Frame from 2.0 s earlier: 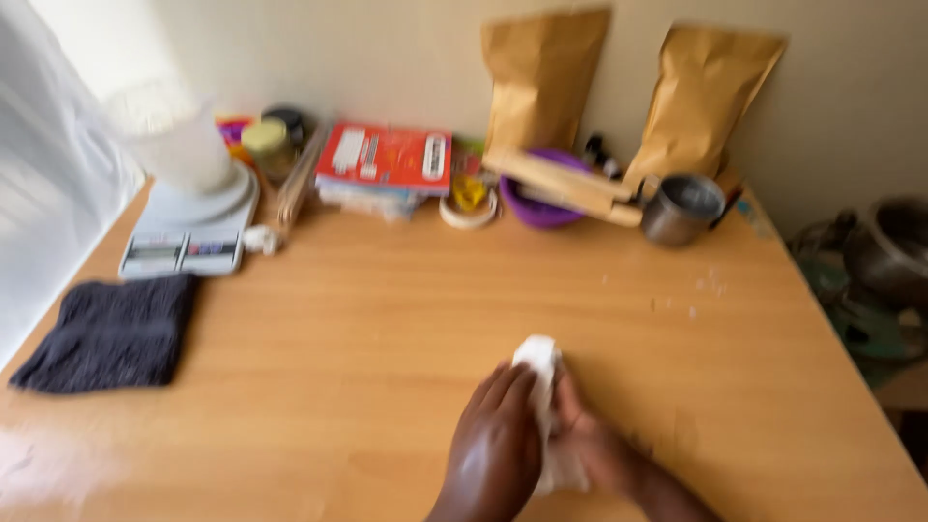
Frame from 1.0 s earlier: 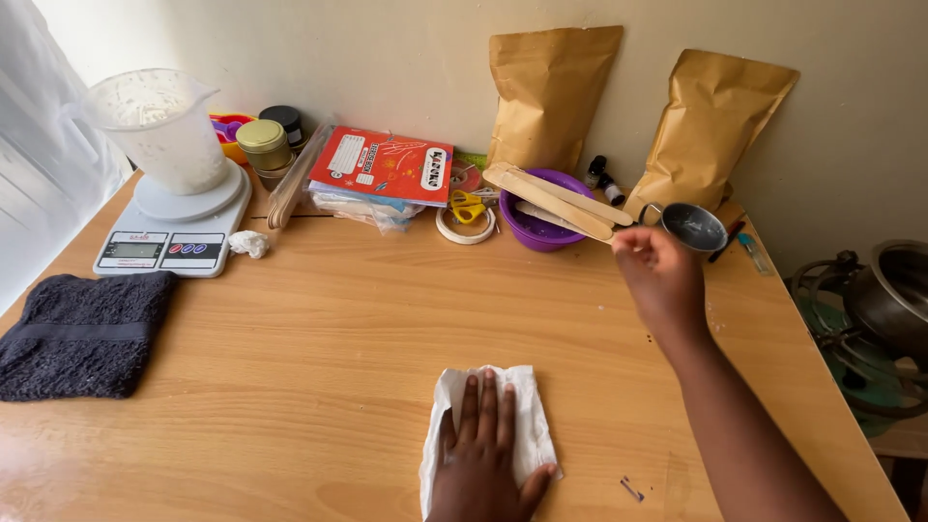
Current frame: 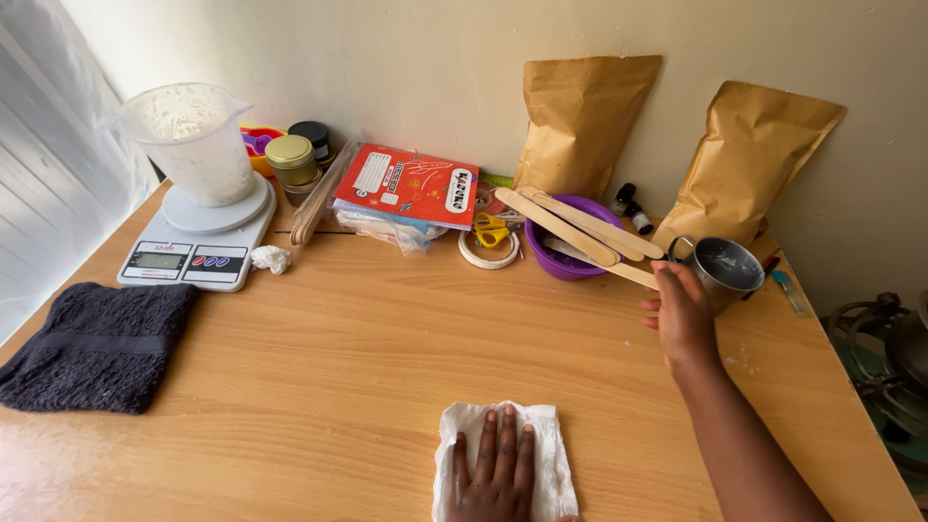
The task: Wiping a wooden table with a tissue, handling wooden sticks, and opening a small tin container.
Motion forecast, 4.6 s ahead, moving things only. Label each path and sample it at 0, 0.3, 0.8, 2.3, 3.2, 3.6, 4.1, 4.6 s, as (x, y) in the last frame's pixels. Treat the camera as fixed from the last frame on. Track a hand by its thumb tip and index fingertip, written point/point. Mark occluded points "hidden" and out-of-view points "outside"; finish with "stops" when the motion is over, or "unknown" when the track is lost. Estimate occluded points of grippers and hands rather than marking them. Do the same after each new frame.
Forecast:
white tissue: (503, 464) (503, 462) (502, 464) (532, 472) (569, 471) (547, 476) (545, 469) (544, 467)
flat wooden stick: (594, 222) (598, 226) (642, 199) (860, 419) (878, 396) (859, 394) (866, 398) (871, 394)
left hand: (561, 491)/(526, 427) (523, 454)/(526, 423) (540, 468)/(523, 424) (516, 442)/(507, 419) (498, 438)/(514, 416) (606, 516)/(589, 428) (595, 485)/(572, 407) (594, 485)/(571, 407)
right hand: (659, 267)/(652, 263) (665, 242)/(671, 247) (694, 233)/(699, 229) outside outside outside outside outside

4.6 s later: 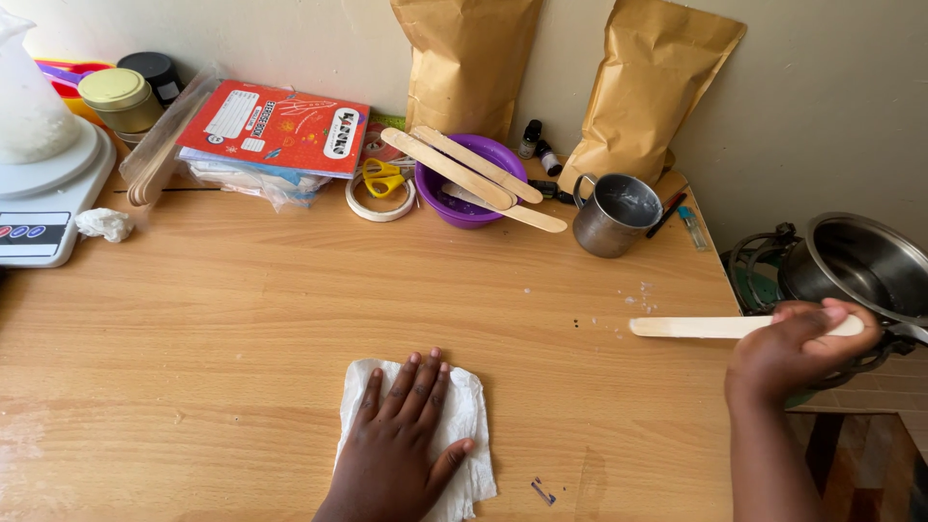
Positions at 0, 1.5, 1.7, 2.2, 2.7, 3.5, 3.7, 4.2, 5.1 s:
flat wooden stick: (744, 328) (735, 332) (718, 334) (699, 341) (676, 344) (717, 345) (727, 334) (760, 322) (765, 320)
right hand: (827, 321)/(828, 312) (826, 321)/(825, 311) (813, 317)/(812, 311) (792, 316)/(787, 309) (766, 313)/(764, 308) (802, 322)/(800, 317) (813, 317)/(815, 310) (851, 324)/(846, 317) (859, 317)/(853, 310)

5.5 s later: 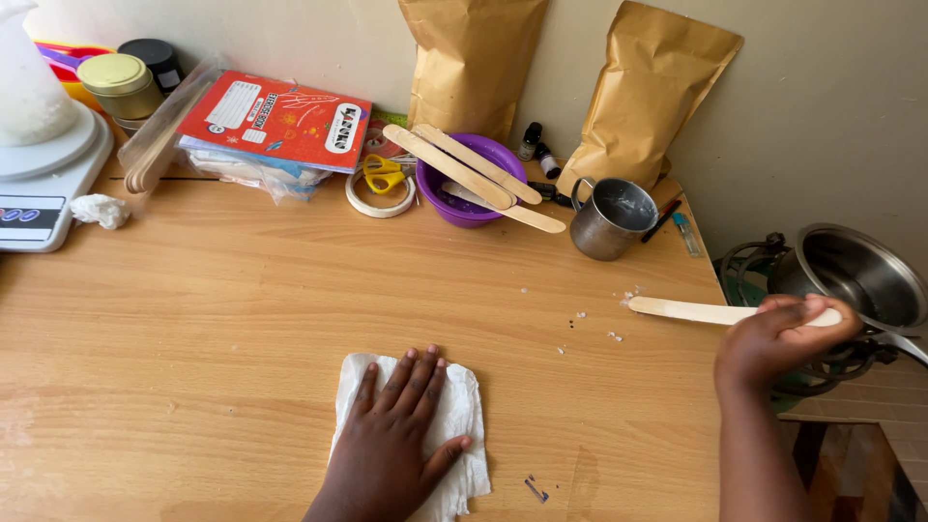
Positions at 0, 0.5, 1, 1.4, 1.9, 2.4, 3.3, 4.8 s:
flat wooden stick: (734, 315) (725, 315) (729, 320) (728, 310) (717, 310) (746, 321) (755, 321) (737, 322)
right hand: (824, 311)/(817, 306) (810, 312)/(808, 307) (817, 316)/(814, 310) (802, 307)/(799, 304) (797, 308)/(796, 302) (833, 320)/(829, 313) (847, 319)/(842, 314) (824, 316)/(817, 312)

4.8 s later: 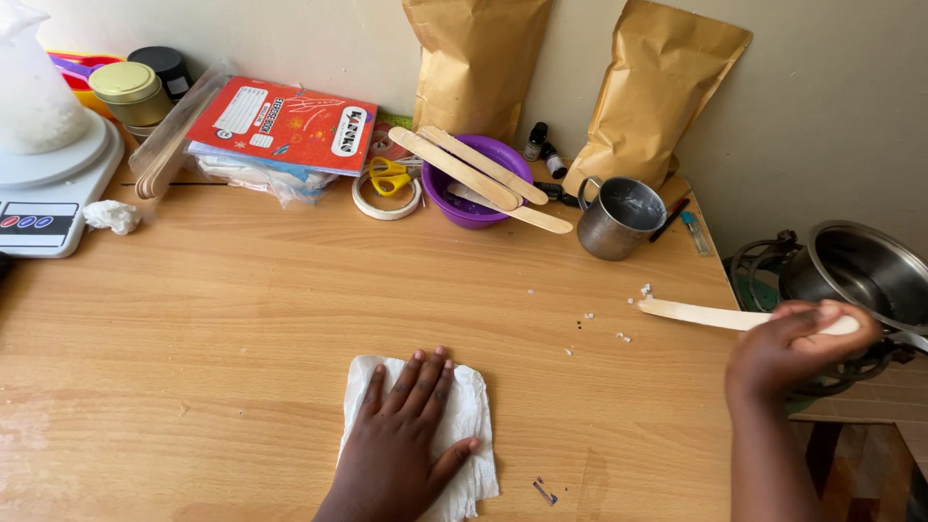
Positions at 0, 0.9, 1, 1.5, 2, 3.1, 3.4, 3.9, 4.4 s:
flat wooden stick: (748, 320) (766, 330) (761, 327) (739, 318) (778, 338) (770, 335) (792, 315) (749, 295) (780, 297)
right hand: (839, 315)/(831, 311) (860, 323)/(855, 321) (855, 320)/(849, 319) (825, 310)/(821, 307) (865, 327)/(865, 326) (863, 327)/(857, 322) (880, 310)/(877, 305) (834, 285)/(833, 278) (856, 285)/(854, 280)

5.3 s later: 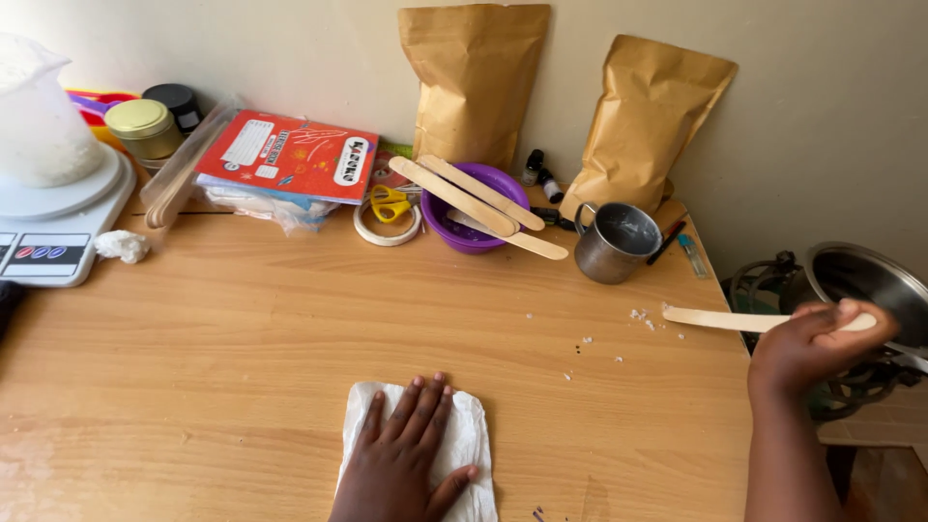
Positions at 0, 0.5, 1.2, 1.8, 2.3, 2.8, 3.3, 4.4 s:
flat wooden stick: (768, 323) (752, 316) (744, 318) (736, 323) (757, 333) (766, 330) (695, 320) (602, 307)
right hand: (846, 313)/(844, 308) (834, 303)/(828, 302) (829, 310)/(826, 306) (818, 312)/(816, 310) (846, 321)/(839, 321) (841, 318)/(840, 314) (766, 313)/(772, 308) (669, 276)/(670, 271)

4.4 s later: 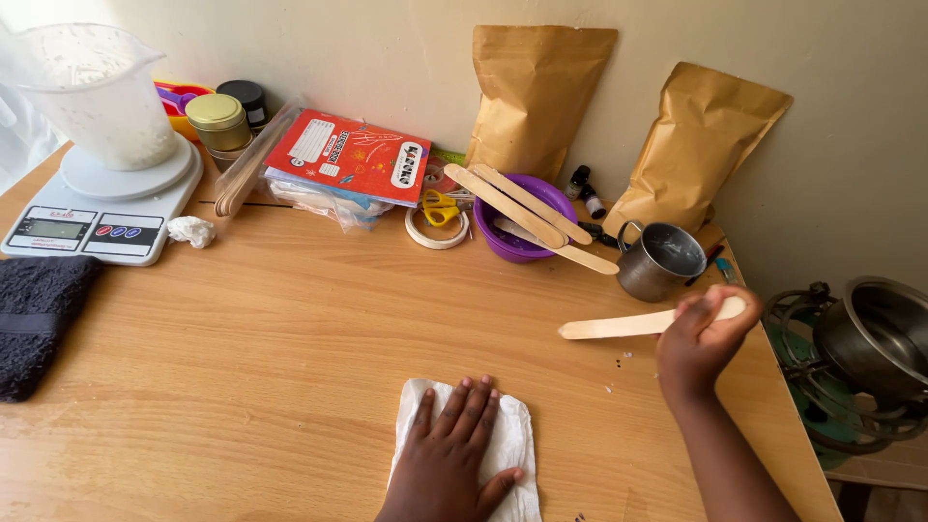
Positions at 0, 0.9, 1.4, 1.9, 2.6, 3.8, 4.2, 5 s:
white tissue: (465, 451) (463, 448) (464, 448) (466, 448) (465, 454) (462, 461) (463, 472) (439, 511)
flat wooden stick: (652, 322) (666, 298) (660, 296) (650, 299) (670, 345) (731, 384) (589, 407) (501, 408)
left hand: (523, 473)/(497, 392) (521, 471)/(496, 390) (521, 472)/(496, 391) (522, 471)/(496, 390) (521, 471)/(497, 391) (491, 464)/(493, 403) (493, 472)/(456, 391) (353, 495)/(374, 414)
right hand: (723, 297)/(726, 293) (723, 278)/(720, 278) (712, 281)/(713, 277) (704, 280)/(706, 278) (748, 320)/(753, 317) (782, 379)/(806, 371) (665, 434)/(652, 427) (561, 440)/(561, 438)

